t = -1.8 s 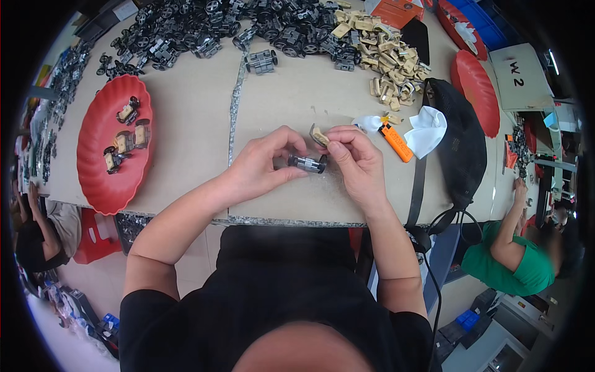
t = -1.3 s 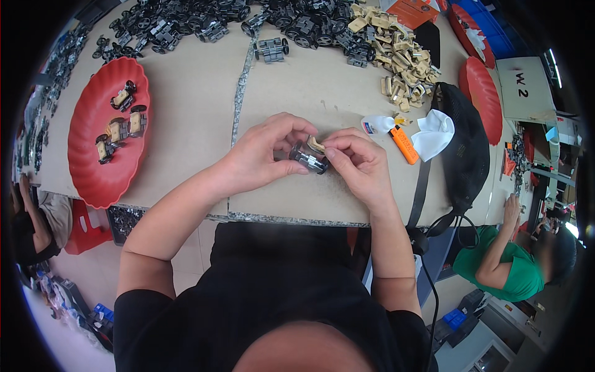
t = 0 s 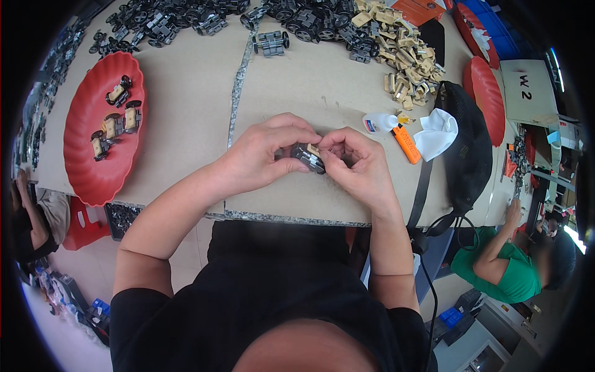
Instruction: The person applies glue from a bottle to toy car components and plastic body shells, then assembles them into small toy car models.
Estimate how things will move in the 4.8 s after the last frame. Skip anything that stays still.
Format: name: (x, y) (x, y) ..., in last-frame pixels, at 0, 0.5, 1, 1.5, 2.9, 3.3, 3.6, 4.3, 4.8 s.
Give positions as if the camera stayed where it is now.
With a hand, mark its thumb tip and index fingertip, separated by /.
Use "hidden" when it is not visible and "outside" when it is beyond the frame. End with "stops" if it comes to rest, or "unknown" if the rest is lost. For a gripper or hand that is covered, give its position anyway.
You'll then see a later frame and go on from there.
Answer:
black toy car chassis: (309, 158) (310, 160) (312, 167) (310, 171) (313, 173) (313, 175) (313, 174) (314, 164) (321, 141)
tan toy car body shell: (313, 151) (313, 153) (315, 161) (311, 166) (314, 167) (313, 168) (314, 167) (310, 160) (319, 145)
left hand: (304, 172)/(319, 144) (305, 172)/(318, 144) (301, 179)/(309, 159) (303, 181)/(309, 163) (300, 179)/(308, 165) (300, 179)/(307, 166) (300, 177)/(307, 166) (311, 152)/(320, 146) (317, 143)/(319, 132)
right hand: (324, 159)/(324, 154) (325, 158)/(325, 155) (322, 182)/(322, 162) (320, 183)/(323, 164) stops

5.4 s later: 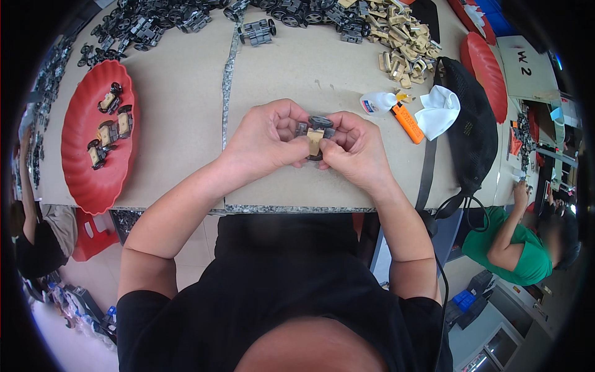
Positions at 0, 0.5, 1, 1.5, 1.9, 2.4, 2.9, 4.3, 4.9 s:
black toy car chassis: (316, 136) (316, 136) (321, 129) (311, 138) (311, 150) (309, 161) (309, 163) (310, 156) (313, 150)
tan toy car body shell: (314, 140) (314, 140) (319, 133) (311, 133) (316, 143) (311, 154) (309, 157) (312, 149) (315, 144)
left hand: (315, 143)/(310, 128) (310, 143)/(310, 128) (316, 139)/(310, 113) (307, 158)/(310, 133) (297, 161)/(309, 144) (293, 165)/(302, 149) (294, 169)/(298, 156) (296, 157)/(299, 147) (301, 153)/(300, 145)
right hand: (318, 144)/(318, 129) (318, 144)/(318, 128) (325, 134)/(325, 118) (321, 131)/(327, 122) (317, 163)/(323, 138) (316, 172)/(318, 151) (316, 178)/(314, 157) (316, 166)/(316, 148) (318, 161)/(317, 142)

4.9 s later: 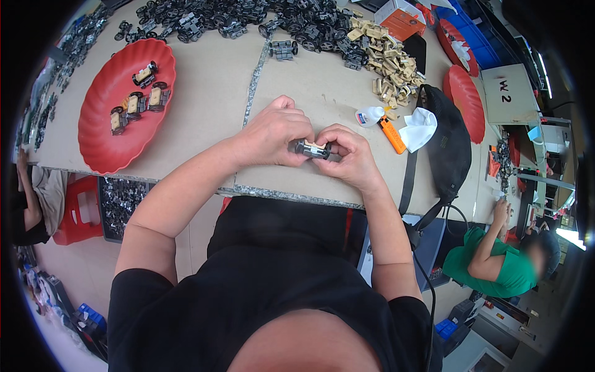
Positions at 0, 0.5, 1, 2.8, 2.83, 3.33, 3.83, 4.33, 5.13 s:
black toy car chassis: (314, 151) (316, 150) (316, 158) (119, 92) (121, 98) (126, 102) stops
tan toy car body shell: (316, 146) (317, 145) (317, 153) (117, 91) (117, 92) (125, 102) stops
white glue bottle with yellow nozzle: (370, 116) (370, 116) (370, 116) (370, 116) (370, 116) (370, 117) (381, 116) stops
tan toy car body shell: hidden hidden hidden hidden hidden hidden (337, 86) (326, 106) (325, 116)
left hand: (303, 153)/(304, 145) (301, 154)/(308, 143) (302, 160)/(310, 150) (126, 100)/(119, 84) (121, 105)/(114, 89) (365, 88)/(376, 83) (342, 96)/(341, 92) (324, 106)/(327, 100) (322, 122)/(329, 112)
right hand: (317, 161)/(318, 145) (318, 161)/(320, 145) (318, 168)/(321, 150) (365, 126)/(389, 114) (363, 124)/(386, 111) (356, 124)/(370, 112) (380, 125)/(382, 107) (393, 121)/(389, 112) (393, 122)/(385, 116)

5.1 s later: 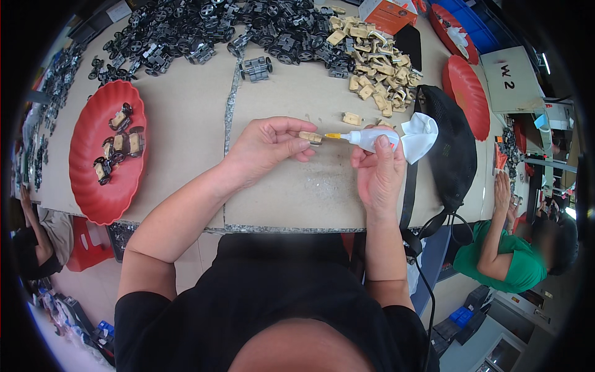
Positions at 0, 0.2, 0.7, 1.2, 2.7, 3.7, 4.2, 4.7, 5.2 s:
white glue bottle with yellow nozzle: (374, 139) (372, 142) (360, 151) (358, 151) (358, 151) (363, 133) stops
tan toy car body shell: (311, 138) (309, 136) (309, 139) (310, 140) hidden (309, 136) (314, 137) (325, 146) (321, 145)
black toy car chassis: (256, 68) (256, 68) (256, 68) (256, 68) (256, 68) (256, 68) (256, 68) (256, 68) (267, 100)
right hand: (385, 139)/(377, 131) (379, 140)/(377, 128) (357, 155)/(366, 141) (353, 156)/(363, 141) (349, 156)/(363, 143) (357, 141)/(376, 125) (381, 150)/(397, 142) (343, 147)/(327, 141) (341, 148)/(325, 144)

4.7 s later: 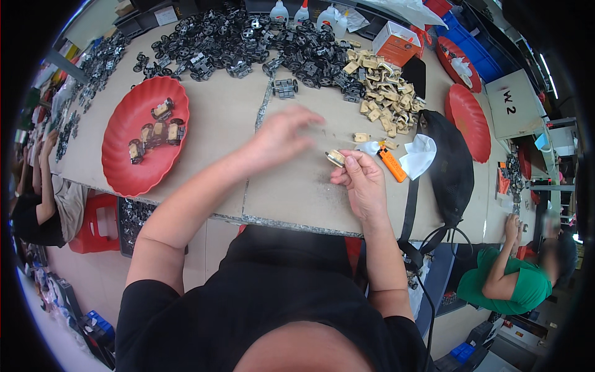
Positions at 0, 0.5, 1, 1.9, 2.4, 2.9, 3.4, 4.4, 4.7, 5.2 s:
tan toy car body shell: (337, 158) (334, 157) (322, 158) (313, 169) (309, 176) (306, 178) (308, 179) (304, 187) stops
black toy car chassis: (284, 88) (291, 115) (312, 186) (304, 176) (303, 178) (303, 179) (305, 179) (302, 188) stops
left hand: (311, 145)/(321, 124) (282, 122)/(288, 108) (299, 195)/(312, 177) (299, 189)/(306, 167) (299, 193)/(310, 168) (300, 192)/(310, 172) (299, 193)/(308, 173) (295, 198)/(297, 186) (294, 197)/(296, 185) (297, 195)/(300, 182)
right hand: (352, 159)/(339, 154) (350, 160)/(337, 156) (337, 162)/(327, 158) (323, 172)/(317, 170) (318, 180)/(314, 178) (317, 184)/(314, 183) (310, 198)/(312, 182) stops

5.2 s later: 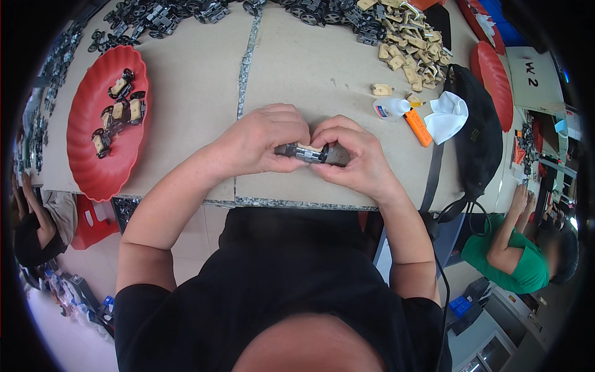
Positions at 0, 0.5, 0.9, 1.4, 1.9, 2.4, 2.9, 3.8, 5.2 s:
tan toy car body shell: (311, 147) (310, 149) (310, 150) (309, 141) (314, 130) (317, 137) (317, 143) (320, 141) (151, 61)
black toy car chassis: (309, 153) (309, 155) (309, 156) (309, 151) (320, 129) (320, 133) (319, 139) (319, 149) (149, 76)
left hand: (301, 162)/(304, 146) (301, 164)/(302, 150) (301, 165)/(304, 152) (311, 156)/(315, 132) (312, 127)/(316, 119) (313, 139)/(319, 128) (315, 146)/(316, 133) (309, 130)/(323, 130) (183, 98)/(168, 79)
right hand: (319, 168)/(319, 147) (319, 170)/(320, 149) (320, 169)/(319, 150) (328, 162)/(321, 145) (342, 130)/(341, 105) (322, 141)/(322, 127) (322, 148)/(323, 137) (316, 166)/(321, 137) (352, 140)/(377, 118)

